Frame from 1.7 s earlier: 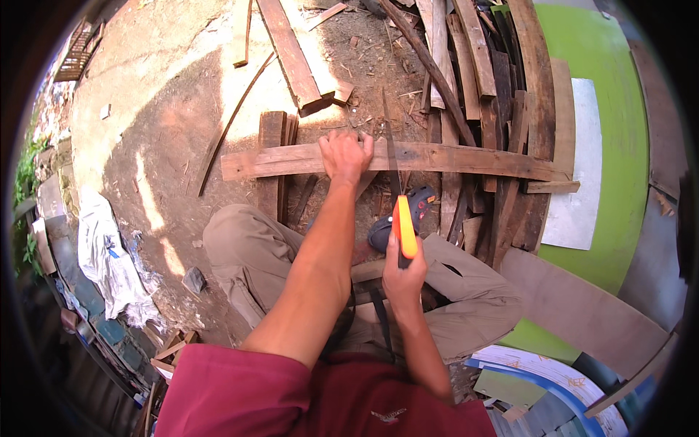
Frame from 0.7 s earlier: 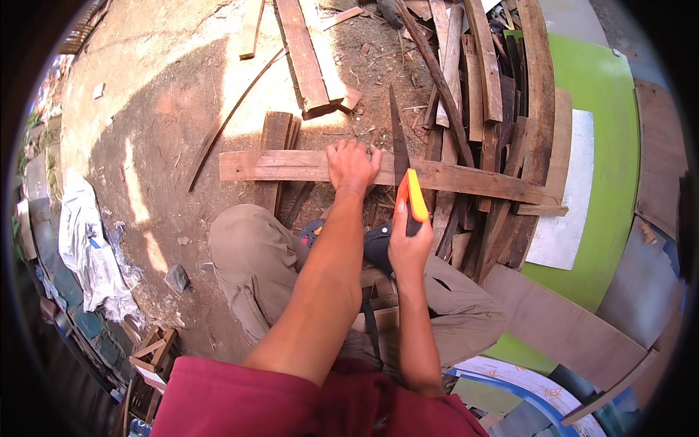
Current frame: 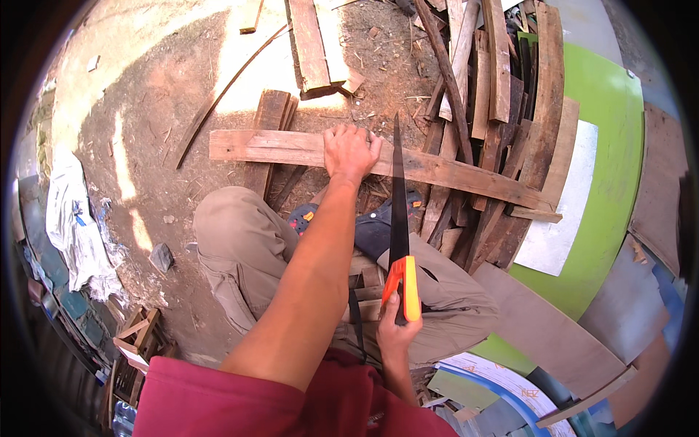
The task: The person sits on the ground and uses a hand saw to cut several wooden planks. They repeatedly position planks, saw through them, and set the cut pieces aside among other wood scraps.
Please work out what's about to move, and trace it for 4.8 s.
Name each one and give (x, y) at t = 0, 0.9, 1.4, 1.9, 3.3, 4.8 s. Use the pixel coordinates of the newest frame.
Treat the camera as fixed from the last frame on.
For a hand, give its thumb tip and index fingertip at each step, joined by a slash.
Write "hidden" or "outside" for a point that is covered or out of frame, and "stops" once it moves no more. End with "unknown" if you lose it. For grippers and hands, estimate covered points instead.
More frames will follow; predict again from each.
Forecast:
hand saw with orange-yellow handle: (401, 251) (407, 152) (409, 150) (409, 153) (383, 264) (388, 252)
right hand: (391, 283)/(393, 279) (395, 189)/(399, 187) (397, 189)/(399, 184) (397, 183)/(397, 182) (372, 300)/(371, 300) (376, 292)/(374, 294)

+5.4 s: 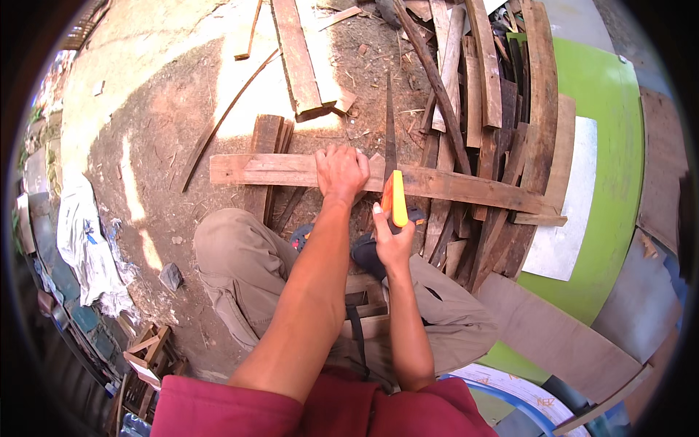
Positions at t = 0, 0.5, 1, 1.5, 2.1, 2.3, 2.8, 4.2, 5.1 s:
hand saw with orange-yellow handle: (393, 178) (389, 234) (389, 261) (388, 274) (388, 254) (385, 178) (383, 183) (386, 267) (386, 237)
right hand: (375, 208)/(375, 222) (374, 276)/(377, 290) (376, 300)/(378, 310) (373, 311)/(374, 320) (370, 285)/(372, 296) (367, 217)/(367, 229) (367, 222)/(369, 234) (371, 303)/(371, 310) (365, 280)/(367, 289)

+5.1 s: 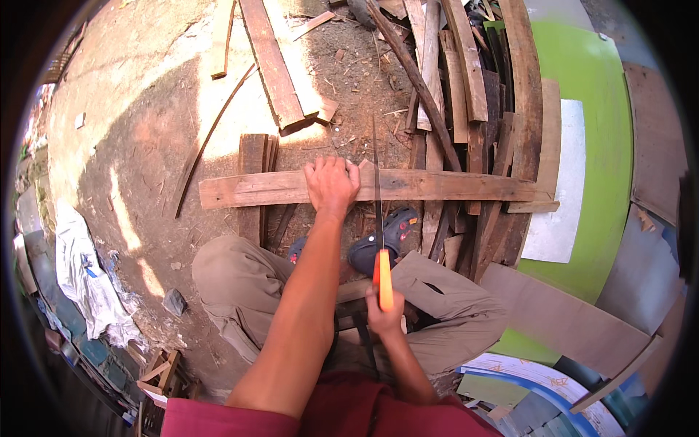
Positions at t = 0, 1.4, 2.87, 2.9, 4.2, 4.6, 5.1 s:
hand saw with orange-yellow handle: (382, 243) (383, 201) (384, 269) (384, 246) (376, 224) (382, 197) (379, 195)
right hand: (367, 287)/(370, 296) (370, 248)/(371, 259) (372, 311)/(375, 319) (372, 291)/(374, 300) (362, 266)/(365, 272) (368, 240)/(371, 252) (361, 236)/(364, 246)

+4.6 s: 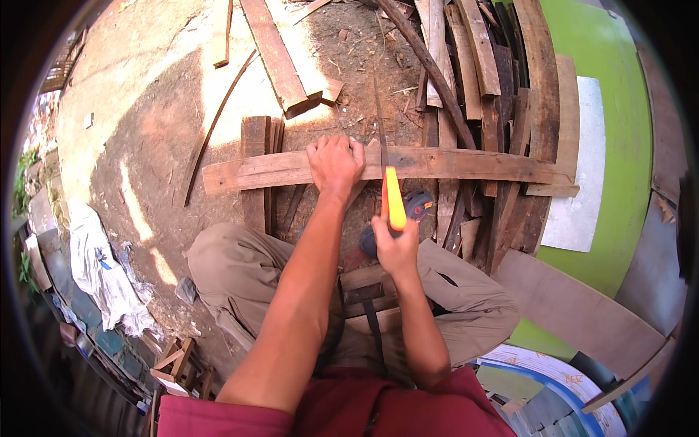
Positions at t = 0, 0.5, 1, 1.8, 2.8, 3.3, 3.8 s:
hand saw with orange-yellow handle: (389, 177) (386, 176) (394, 248) (410, 238) (414, 254) (398, 240) (397, 204)
long wooden plank: (382, 162) (381, 165) (388, 158) (392, 147) (385, 149) (382, 157) (387, 163)
left hand: (351, 141)/(344, 146) (351, 144)/(342, 149) (347, 139)/(338, 144) (347, 164)/(347, 134) (355, 168)/(350, 134) (343, 128)/(332, 138) (341, 134)/(335, 145)
right hand: (374, 223)/(378, 236) (367, 219)/(371, 230) (376, 295)/(381, 304) (399, 272)/(400, 266) (402, 290)/(413, 280) (384, 300)/(405, 272) (384, 244)/(389, 244)

